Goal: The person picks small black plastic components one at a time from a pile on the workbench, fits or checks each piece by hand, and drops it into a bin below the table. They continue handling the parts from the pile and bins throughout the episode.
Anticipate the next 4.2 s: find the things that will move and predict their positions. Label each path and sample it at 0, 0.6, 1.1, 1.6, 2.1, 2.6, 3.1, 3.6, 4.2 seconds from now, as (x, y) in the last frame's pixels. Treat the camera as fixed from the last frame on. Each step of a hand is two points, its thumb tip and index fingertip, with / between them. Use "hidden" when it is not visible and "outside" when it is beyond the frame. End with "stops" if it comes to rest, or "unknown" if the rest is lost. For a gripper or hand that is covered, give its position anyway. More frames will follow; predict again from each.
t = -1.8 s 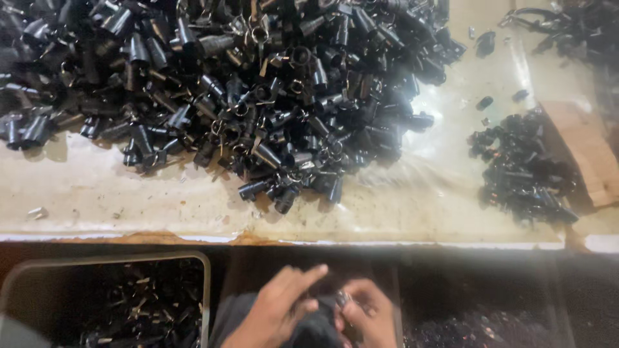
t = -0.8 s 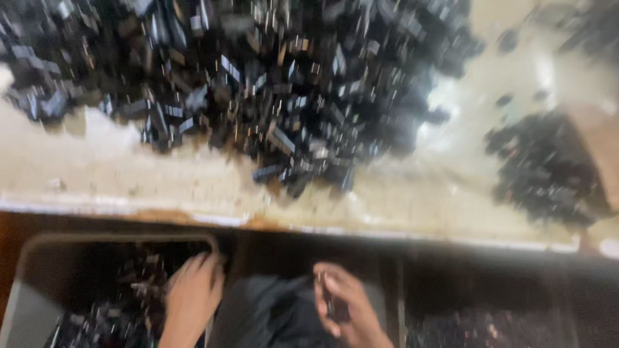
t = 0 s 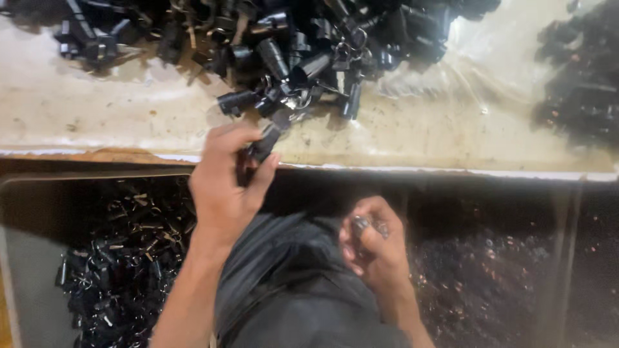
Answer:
black plastic lock barrel: (261, 147) (320, 241) (302, 241) (174, 208) hidden hidden hidden hidden hidden
black plastic lock barrel: (237, 101) (237, 101) (237, 101) (237, 101) (206, 112) (288, 231) (295, 241) hidden hidden
black plastic lock barrel: (268, 104) (268, 104) (268, 104) (268, 104) (268, 104) (268, 104) (268, 104) (268, 104) (249, 149)
handful of small metal-contact inserts: (366, 230) (358, 237) (340, 246) (337, 242) (355, 234) (348, 241) (336, 248) (333, 240) (366, 240)
left hand: (282, 155)/(257, 129) (325, 250)/(324, 224) (312, 245)/(316, 204) (189, 209)/(177, 202) (241, 129)/(208, 106) (307, 237)/(302, 205) (308, 256)/(311, 209) (258, 178)/(246, 163) (274, 160)/(267, 125)
right hand: (359, 223)/(356, 209) (350, 228)/(348, 221) (324, 232)/(325, 226) (332, 218)/(325, 211) (357, 230)/(348, 204) (333, 239)/(336, 228) (313, 236)/(316, 231) (315, 234)/(313, 228) (373, 228)/(366, 205)

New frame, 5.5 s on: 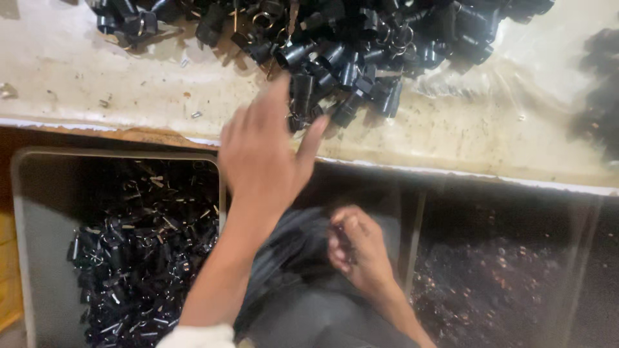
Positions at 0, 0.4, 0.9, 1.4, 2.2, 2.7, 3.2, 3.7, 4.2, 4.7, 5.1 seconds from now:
black plastic lock barrel: (302, 94) (322, 195) (321, 242) (319, 234) hidden hidden hidden hidden hidden hidden hidden
black plastic lock barrel: hidden (320, 91) (320, 91) (320, 91) (312, 190) (332, 235) (332, 231) (330, 204) (314, 197) hidden hidden
black plastic lock barrel: hidden (295, 85) (295, 85) (295, 85) (295, 85) (295, 85) (295, 85) (295, 85) (295, 85) (295, 85) (328, 159)
handful of small metal-contact inserts: (346, 240) (369, 231) (364, 258) (362, 242) (375, 234) (375, 245) (372, 245) (368, 215) (353, 213) (340, 212) (382, 190)
left hand: (315, 124)/(283, 88) (337, 211)/(327, 183) (319, 252)/(336, 216) (323, 239)/(325, 211) (336, 201)/(312, 171) (332, 244)/(346, 215) (338, 245)/(351, 203) (336, 215)/(340, 192) (302, 186)/(318, 197) (305, 121)/(275, 97) (344, 177)/(342, 136)
right hand: (353, 218)/(337, 223) (390, 225)/(367, 213) (339, 245)/(344, 233) (335, 232)/(334, 228) (388, 223)/(370, 211) (342, 243)/(351, 225) (353, 224)/(355, 220) (348, 209)/(346, 205) (316, 202)/(320, 199) (347, 188)/(330, 193) (397, 200)/(390, 166)

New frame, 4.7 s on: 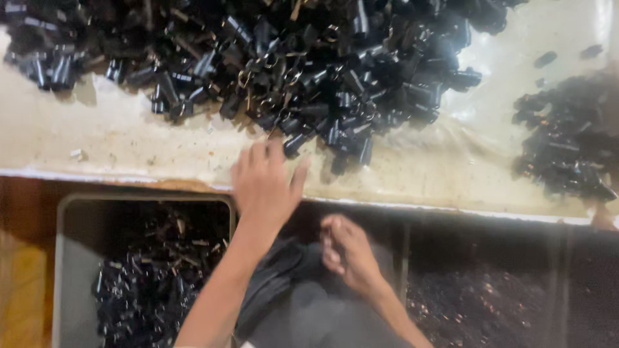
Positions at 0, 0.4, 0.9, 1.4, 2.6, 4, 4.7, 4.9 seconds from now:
black plastic lock barrel: (294, 144) (319, 199) (321, 243) hidden hidden hidden hidden hidden
black plastic lock barrel: hidden (289, 124) (289, 124) (289, 124) (330, 244) hidden hidden hidden
black plastic lock barrel: (339, 160) (339, 160) (339, 160) (339, 160) (339, 160) (324, 228) (262, 253) hidden
handful of small metal-contact inserts: (334, 242) (364, 222) (358, 249) (330, 244) (366, 257) (363, 228) (349, 240) (343, 243)
left hand: (301, 167)/(277, 150) (332, 212)/(330, 180) (335, 250)/(339, 214) (244, 230)/(245, 227) (330, 258)/(350, 219) (339, 238)/(334, 213) (282, 238)/(280, 238) (263, 210)/(258, 202)
right hand: (339, 221)/(325, 226) (376, 230)/(370, 202) (336, 237)/(340, 232) (335, 232)/(325, 224) (344, 244)/(350, 234) (379, 227)/(361, 212) (354, 227)/(341, 211) (343, 236)/(331, 225)

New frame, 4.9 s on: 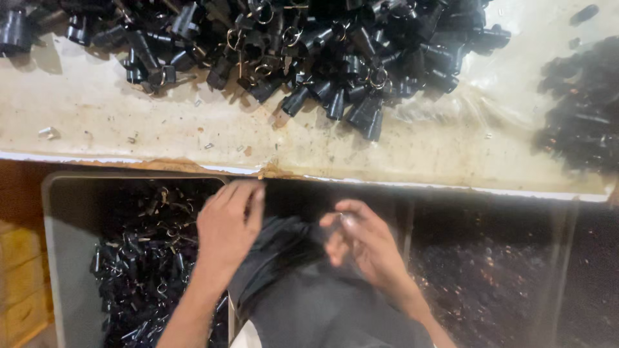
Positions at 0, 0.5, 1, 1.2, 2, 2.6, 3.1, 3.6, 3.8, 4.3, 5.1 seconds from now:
grey plastic bin of black parts: (138, 266) (138, 266) (138, 266) (138, 266) (138, 266) (131, 274) (127, 243) (141, 256) stops
black plastic lock barrel: (295, 101) (312, 176) (311, 236) (313, 233) hidden hidden hidden hidden hidden hidden hidden
black plastic lock barrel: hidden hidden hidden hidden hidden hidden hidden hidden hidden (325, 151) (320, 189)
handful of small metal-contact inserts: (346, 222) (381, 214) (327, 230) (326, 224) hidden hidden hidden hidden hidden hidden hidden
left hand: (262, 189)/(256, 181) (317, 191)/(323, 166) (319, 240)/(320, 202) (322, 239)/(318, 194) (211, 215)/(210, 211) (66, 206)/(48, 221) (58, 195)/(41, 197) (233, 211)/(243, 195) (390, 132)/(414, 89) (347, 106)/(351, 79) (349, 213)/(339, 176)
right hand: (347, 216)/(334, 204) (407, 209)/(377, 208) (322, 235)/(324, 223) (331, 222)/(330, 218) (228, 191)/(226, 175) (177, 165)/(146, 141) (177, 124)/(163, 97) (274, 214)/(266, 202) (321, 216)/(316, 204) (428, 203)/(442, 203) (392, 210)/(411, 181)

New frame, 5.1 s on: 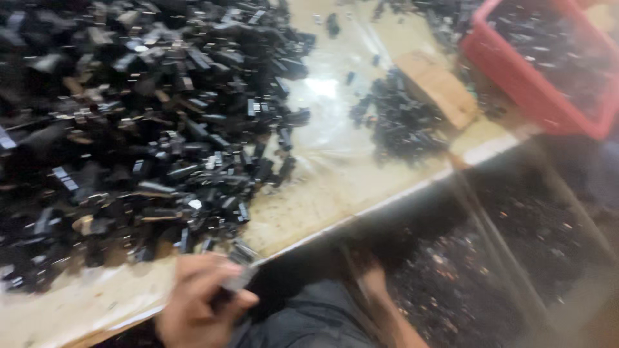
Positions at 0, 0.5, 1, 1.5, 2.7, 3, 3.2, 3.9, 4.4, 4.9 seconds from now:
black plastic lock barrel: (230, 285) (271, 307) (296, 311) (259, 308) (273, 319) (239, 343) hidden hidden hidden hidden
black plastic lock barrel: hidden (242, 249) (242, 249) (242, 249) (242, 249) (242, 249) (242, 249) (242, 249) (242, 249) (253, 324)
left hand: (259, 293)/(228, 267) (282, 314)/(280, 294) (308, 305)/(305, 294) (274, 307)/(272, 294) (277, 320)/(265, 288) (233, 336)/(239, 334) outside/(162, 344) (274, 315)/(270, 286) (233, 260)/(235, 238) (268, 325)/(252, 309)
right hand: (337, 263)/(335, 230) (343, 245)/(342, 238) (338, 233)/(344, 227) (371, 226)/(362, 222) (280, 309)/(279, 305) (285, 296)/(277, 303) (287, 300)/(276, 306) (291, 303)/(283, 295) (296, 284)/(287, 281) (293, 298)/(287, 294)

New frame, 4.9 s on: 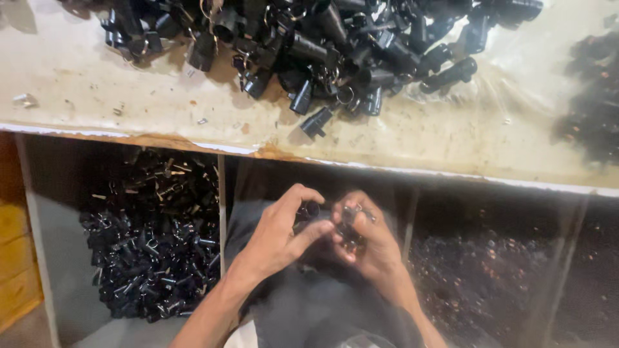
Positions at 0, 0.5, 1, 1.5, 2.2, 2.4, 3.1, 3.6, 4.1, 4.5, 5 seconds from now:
black plastic lock barrel: (315, 122) (315, 122) (315, 122) (315, 122) (315, 122) (315, 122) (321, 203) (317, 214) (324, 217) (218, 207) hidden
handful of small copper-contact inserts: (351, 227) (360, 224) (337, 230) (340, 228) (492, 189) (359, 244) (364, 235) (360, 237) (363, 225) (349, 229) (364, 225)
left hand: (324, 223)/(315, 199) (327, 234)/(336, 181) (322, 218)/(320, 188) (331, 212)/(331, 186) (249, 180)/(246, 165) (316, 135)/(307, 106) (338, 213)/(331, 186) (332, 224)/(333, 191) (333, 227)/(338, 185) (233, 191)/(237, 197) (300, 105)/(282, 83)
right hand: (365, 216)/(354, 206) (333, 222)/(335, 211) (325, 208)/(323, 205) (333, 206)/(330, 204) (504, 169)/(502, 156) (375, 213)/(359, 204) (383, 218)/(369, 209) (374, 217)/(355, 211) (339, 217)/(341, 210) (346, 208)/(333, 199) (360, 206)/(350, 188)

